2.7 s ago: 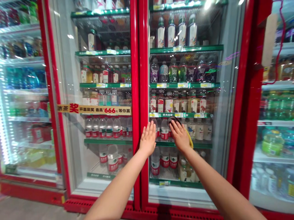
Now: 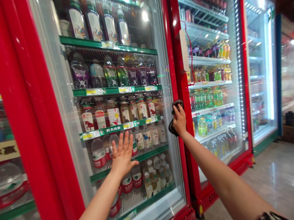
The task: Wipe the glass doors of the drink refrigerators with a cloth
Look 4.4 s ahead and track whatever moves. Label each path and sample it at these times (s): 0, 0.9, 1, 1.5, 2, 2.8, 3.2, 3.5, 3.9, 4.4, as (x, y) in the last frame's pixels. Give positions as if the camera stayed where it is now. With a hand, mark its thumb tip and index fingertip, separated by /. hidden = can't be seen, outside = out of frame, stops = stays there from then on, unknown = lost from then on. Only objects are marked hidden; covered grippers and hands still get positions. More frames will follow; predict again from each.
yellow and black cloth: (175, 117) (164, 114) (156, 121) (148, 127) (137, 131) (121, 122) (110, 130) (100, 152) (98, 155) (74, 137)
right hand: (175, 117)/(173, 107) (164, 118)/(158, 108) (156, 126)/(147, 119) (148, 133)/(135, 126) (132, 135)/(118, 131) (116, 126)/(102, 119) (97, 139)/(79, 136) (83, 164)/(63, 166) (83, 166)/(64, 167) (57, 153)/(34, 151)

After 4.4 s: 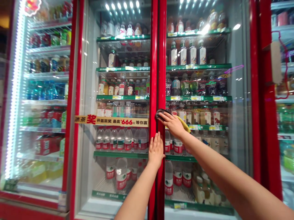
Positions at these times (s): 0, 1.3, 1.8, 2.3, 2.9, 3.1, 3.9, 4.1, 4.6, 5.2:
yellow and black cloth: (174, 119) (179, 122) (183, 136) (189, 129) (203, 117) (218, 119) (228, 115) (241, 124) (255, 132) (250, 112)
left hand: (164, 155)/(164, 136) (164, 147)/(162, 127) (163, 143)/(163, 127) (170, 141)/(171, 123) (186, 139)/(190, 120) (192, 139)/(196, 120) (202, 140)/(204, 118) stops
right hand: (165, 125)/(157, 121) (169, 126)/(163, 121) (171, 141)/(164, 138) (180, 131)/(173, 125) (200, 120)/(191, 114) (215, 118)/(207, 112) (226, 120)/(220, 109) (240, 125)/(237, 112) (256, 128)/(252, 117) (249, 112)/(244, 104)

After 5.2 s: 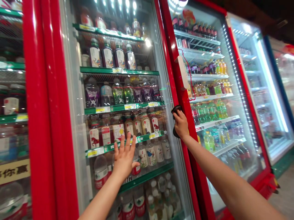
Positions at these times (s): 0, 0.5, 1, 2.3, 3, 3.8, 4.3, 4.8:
yellow and black cloth: (177, 120) (168, 114) (160, 119) (130, 138) (90, 132) (88, 138) (100, 147) (93, 118)
left hand: (141, 165)/(136, 137) (140, 165)/(136, 138) (139, 166)/(135, 139) (89, 193)/(94, 162) (92, 188)/(94, 165) (78, 196)/(79, 173) (72, 183)/(58, 164) (73, 154)/(59, 137)
right hand: (176, 121)/(171, 113) (166, 115)/(162, 108) (157, 119)/(151, 111) (118, 146)/(105, 146) (76, 142)/(64, 142) (76, 148)/(52, 150) (79, 163)/(70, 163) (77, 124)/(69, 120)

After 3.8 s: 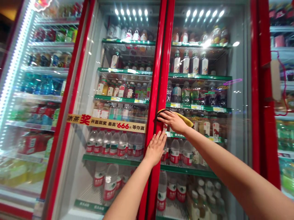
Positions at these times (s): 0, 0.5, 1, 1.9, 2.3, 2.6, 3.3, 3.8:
yellow and black cloth: (175, 117) (179, 126) (178, 105) (186, 105) (192, 99) (195, 109) (235, 117) (244, 125)
left hand: (163, 150)/(166, 136) (164, 140)/(163, 126) (166, 124)/(167, 111) (163, 113)/(163, 99) (169, 103)/(172, 88) (181, 110)/(186, 95) (199, 107)/(212, 98) (202, 110)/(216, 102)
right hand: (167, 121)/(157, 118) (167, 131)/(161, 129) (170, 107)/(165, 103) (177, 109)/(171, 104) (190, 104)/(184, 98) (193, 113)/(186, 108) (232, 123)/(230, 109) (245, 128)/(248, 115)

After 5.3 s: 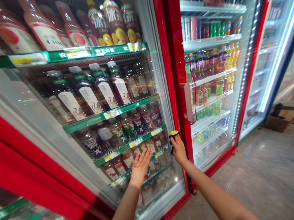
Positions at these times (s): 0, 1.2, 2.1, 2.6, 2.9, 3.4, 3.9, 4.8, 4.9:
yellow and black cloth: (174, 139) (149, 155) (137, 165) (108, 188) (73, 186) (88, 188) (125, 202) (124, 197) (125, 199)
left hand: (143, 163)/(153, 152) (94, 200)/(106, 182) outside/(81, 204) outside/(72, 211) outside/(43, 218) outside outside outside/(88, 215) outside/(89, 217)
right hand: (175, 147)/(168, 136) (143, 161)/(134, 151) (132, 173)/(120, 168) (101, 198)/(87, 195) (57, 203)/(34, 204) (77, 205)/(60, 205) outside (111, 215)/(104, 217) (111, 218)/outside

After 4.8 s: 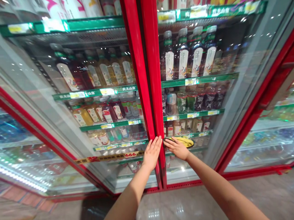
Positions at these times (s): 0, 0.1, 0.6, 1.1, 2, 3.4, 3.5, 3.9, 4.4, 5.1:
yellow and black cloth: (180, 142) (181, 144) (178, 116) (184, 114) (202, 109) (240, 98) (245, 103) (245, 100) (247, 95) (245, 98)
left hand: (155, 151)/(162, 140) (155, 151)/(162, 141) (156, 139)/(163, 127) (160, 132)/(167, 118) (183, 126)/(191, 112) (206, 116)/(221, 103) (206, 116)/(220, 102) (202, 119)/(216, 104) (202, 118)/(216, 104) (201, 119)/(214, 105)
right hand: (170, 149)/(164, 148) (170, 150)/(163, 151) (179, 123)/(172, 116) (186, 121)/(178, 115) (204, 115)/(199, 106) (240, 105)/(235, 95) (243, 110)/(243, 98) (245, 103)/(252, 90) (244, 95)/(255, 82) (240, 102)/(235, 93)

